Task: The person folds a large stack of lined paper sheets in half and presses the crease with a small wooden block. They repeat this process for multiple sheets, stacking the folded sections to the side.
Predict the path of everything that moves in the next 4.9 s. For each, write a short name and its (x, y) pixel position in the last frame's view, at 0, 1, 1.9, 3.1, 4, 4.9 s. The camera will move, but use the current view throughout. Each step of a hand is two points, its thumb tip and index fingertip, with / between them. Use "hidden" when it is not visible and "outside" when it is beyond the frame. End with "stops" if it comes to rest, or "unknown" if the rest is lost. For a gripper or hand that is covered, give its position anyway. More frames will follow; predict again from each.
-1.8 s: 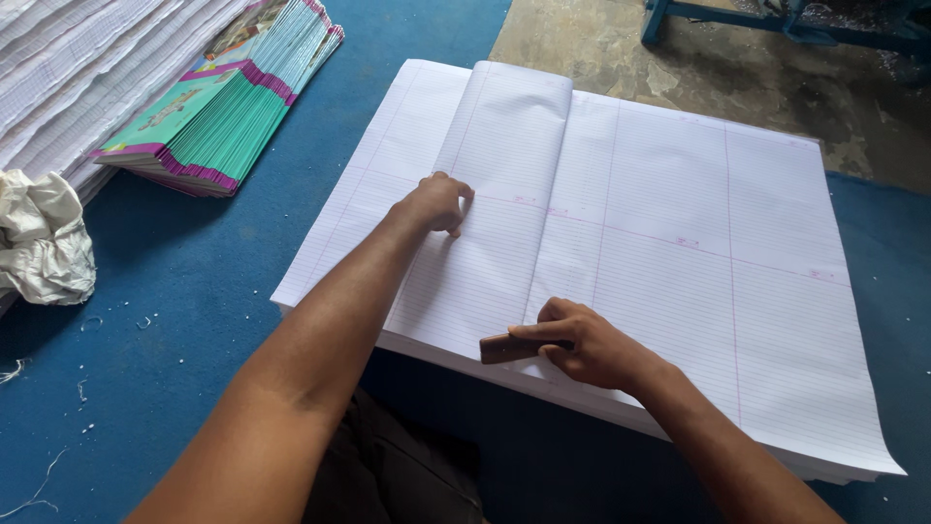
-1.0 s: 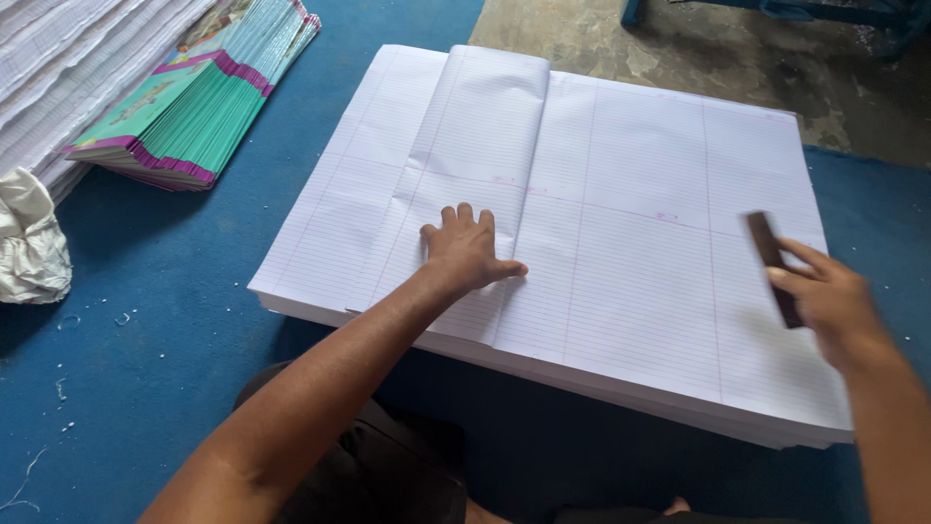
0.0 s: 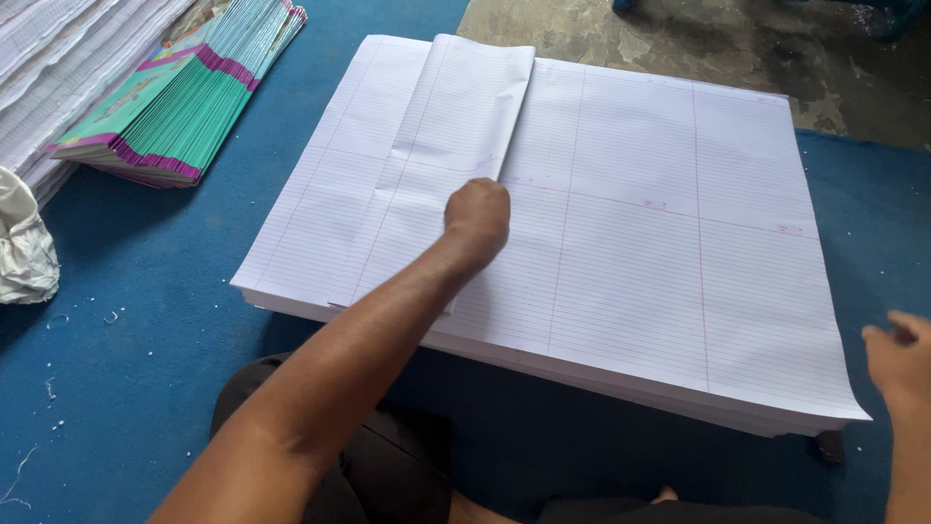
narrow folded section of lined paper: (444, 175) (429, 148) (276, 177) (225, 260) (225, 264) (195, 250)
left hand: (486, 212)/(482, 196) (401, 104)/(407, 97) (227, 197)/(225, 187) (169, 290)/(157, 283) (164, 297)/(155, 281) (152, 244)/(145, 229)
right hand: (865, 323)/(893, 315) (481, 181)/(478, 200) (283, 233)/(303, 216) (217, 346)/(275, 299) (215, 348)/(261, 316) (173, 308)/(186, 256)

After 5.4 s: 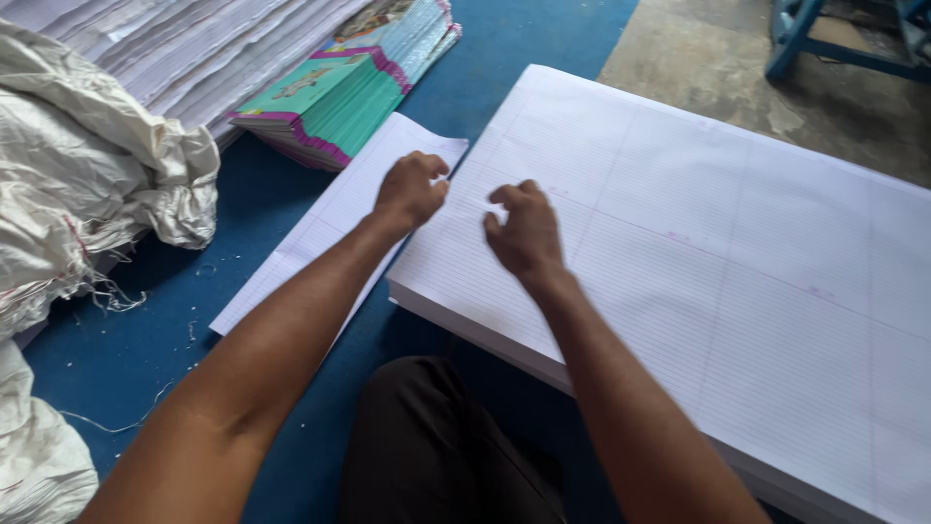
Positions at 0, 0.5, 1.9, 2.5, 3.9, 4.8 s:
batch of large lined paper sheets: (713, 262) (713, 262) (682, 246) (690, 247) (683, 248) (699, 251)
left hand: (445, 184)/(444, 171) (611, 264)/(612, 255) outside outside outside outside/(927, 510)
right hand: (489, 217)/(492, 202) (697, 307)/(702, 293) outside outside outside outside

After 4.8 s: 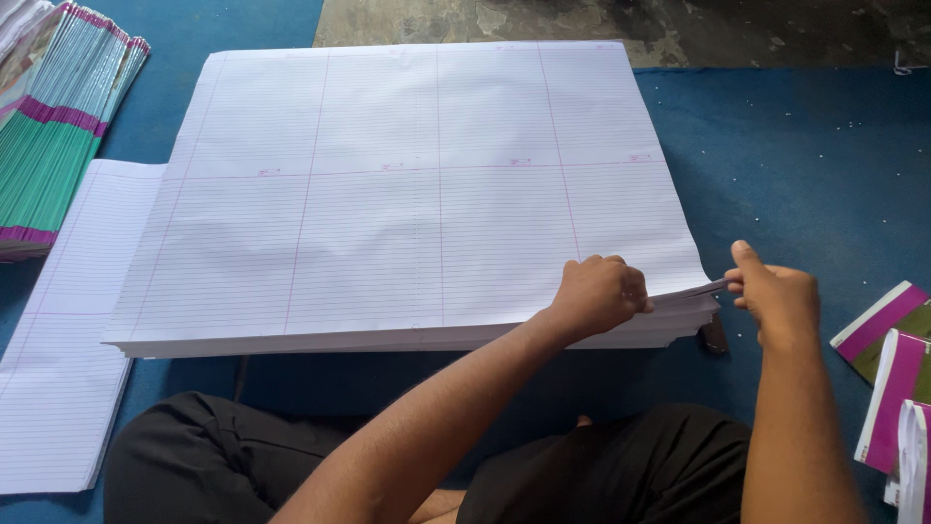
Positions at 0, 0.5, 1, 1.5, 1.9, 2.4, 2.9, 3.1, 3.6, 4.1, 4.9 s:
left hand: (650, 305)/(638, 306) (651, 300)/(640, 304) (643, 291)/(640, 290) (621, 196)/(623, 211) (583, 159)/(603, 178) (560, 141)/(590, 157) (566, 128)/(587, 146) (603, 124)/(594, 141) (626, 142)/(593, 142) (623, 156)/(603, 122) (630, 149)/(615, 143)
right hand: (739, 249)/(734, 279) (739, 239)/(726, 296) (711, 291)/(716, 312) (682, 278)/(703, 303) (672, 304)/(706, 321) (676, 317)/(705, 318) (676, 315)/(704, 324) (674, 315)/(702, 326) stops

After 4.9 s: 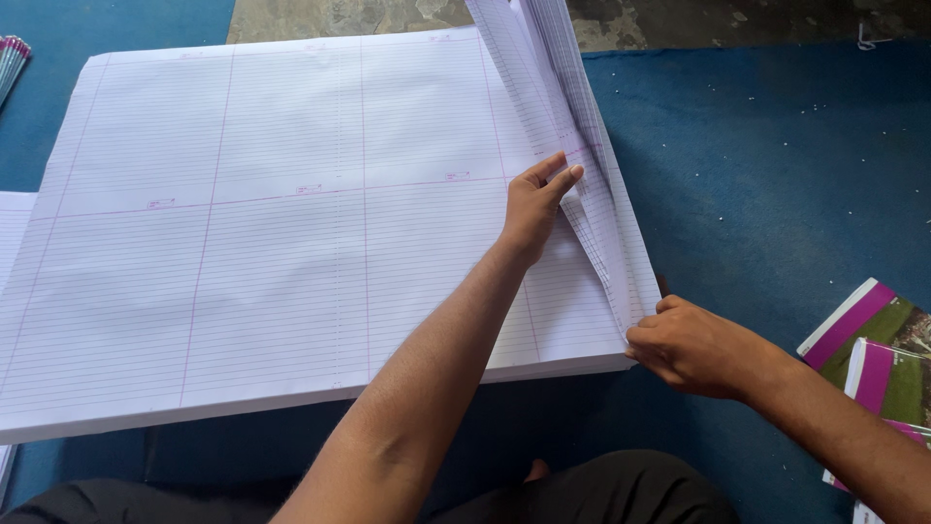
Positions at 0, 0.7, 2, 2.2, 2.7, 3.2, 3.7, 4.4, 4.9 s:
left hand: (579, 169)/(564, 157) (584, 170)/(575, 165) (575, 191)/(562, 144) (581, 174)/(583, 162) (585, 170)/(580, 166) (580, 175)/(583, 181) (578, 171)/(580, 179) (582, 168)/(547, 144) (581, 152)/(575, 168)
right hand: (627, 359)/(650, 368) (627, 358)/(649, 367) (627, 361)/(650, 369) (627, 361)/(650, 369) (626, 360)/(649, 368) (628, 362)/(654, 370) (607, 192)/(621, 199) (641, 211)/(641, 225) (632, 184)/(640, 193)

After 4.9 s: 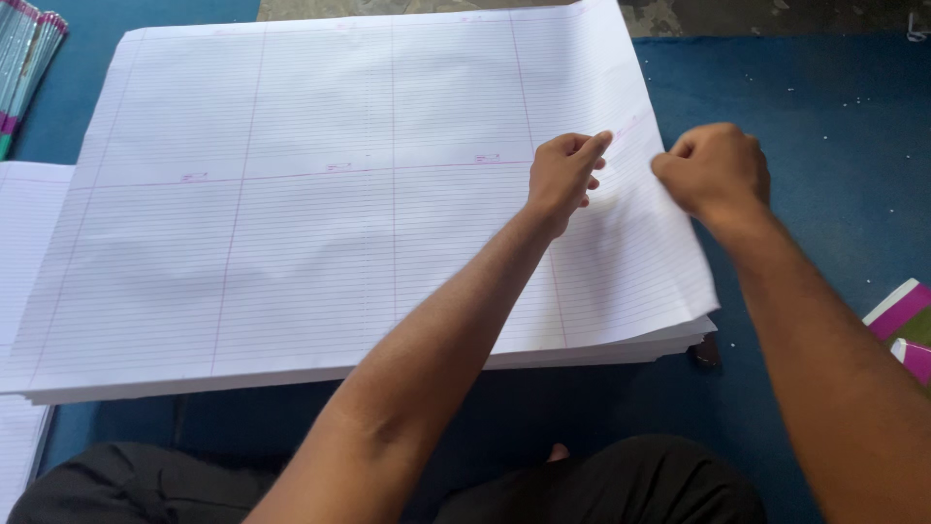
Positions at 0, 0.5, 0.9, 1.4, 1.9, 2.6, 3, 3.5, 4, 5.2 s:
batch of large lined paper sheets: (390, 180) (369, 189) (339, 195) (287, 210) (249, 211) (228, 214) (223, 209) (221, 210) stops
left hand: (609, 136)/(602, 154) (511, 149)/(506, 171) (395, 183)/(394, 190) (246, 213)/(238, 211) (133, 224)/(120, 223) (95, 224)/(83, 228) (94, 229)/(84, 233) (85, 230)/(78, 229) (85, 233)/(82, 229) (302, 253)/(285, 194)
right hand: (661, 169)/(668, 178) (507, 172)/(519, 167) (409, 200)/(437, 195) (380, 211)/(428, 157) (324, 218)/(372, 157) (299, 218)/(348, 159) (320, 185)/(361, 150) (331, 195)/(365, 153) (323, 213)/(355, 157) (379, 198)/(403, 174)

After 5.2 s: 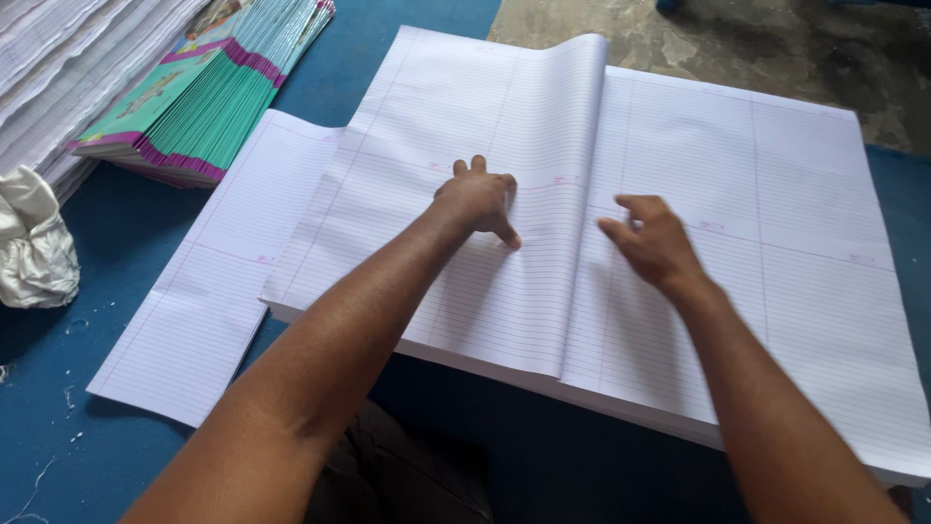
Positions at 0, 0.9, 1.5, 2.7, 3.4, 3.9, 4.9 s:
small dark wooden block: hidden (875, 494) (881, 492) (576, 240) (582, 217) (600, 123) (606, 84)
right hand: (602, 221)/(621, 203) (904, 432)/(907, 433) (881, 435)/(902, 436) (592, 255)/(567, 215) (591, 222)/(563, 202) (604, 138)/(586, 106) (611, 103)/(607, 71)

